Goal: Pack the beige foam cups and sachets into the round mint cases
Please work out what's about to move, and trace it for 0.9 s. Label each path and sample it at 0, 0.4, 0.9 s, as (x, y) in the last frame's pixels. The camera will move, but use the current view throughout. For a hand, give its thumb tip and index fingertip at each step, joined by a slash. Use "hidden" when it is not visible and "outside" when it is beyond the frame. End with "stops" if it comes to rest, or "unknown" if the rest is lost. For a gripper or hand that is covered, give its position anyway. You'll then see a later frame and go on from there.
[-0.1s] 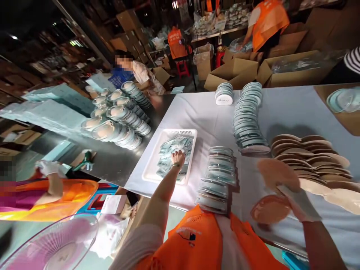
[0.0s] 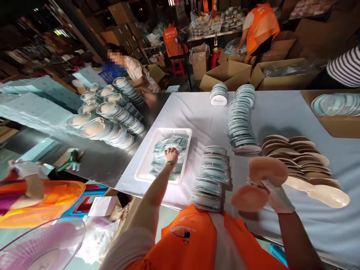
pair of beige foam cups: hidden (253, 166) (239, 165)
small mint and white sachet: (172, 154) (175, 154) (226, 181)
left hand: (178, 154)/(180, 156) (168, 149)/(169, 152) (216, 172)/(210, 175)

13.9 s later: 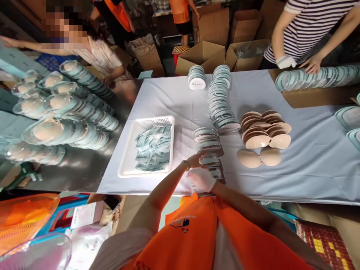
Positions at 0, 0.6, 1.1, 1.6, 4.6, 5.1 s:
stack of round mint cases: (209, 156) (204, 160) (205, 162) (166, 123) hidden hidden
long row of round mint cases: (220, 101) (220, 101) (220, 101) (220, 101) hidden (218, 110)
left hand: (206, 166)/(206, 152) (191, 186)/(196, 189) (193, 178)/(200, 178) (142, 165)/(154, 158) (139, 129)/(139, 126) (229, 134)/(226, 117)
right hand: (198, 167)/(196, 166) (201, 132)/(203, 122) (207, 133)/(209, 133) (167, 98)/(177, 92) unknown

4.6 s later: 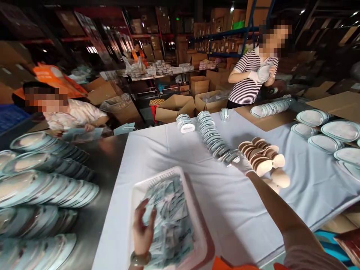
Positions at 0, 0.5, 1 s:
long row of round mint cases: hidden (212, 143) (212, 151)
left hand: (154, 206)/(148, 199) (239, 171)/(227, 154) (229, 174)/(227, 160)

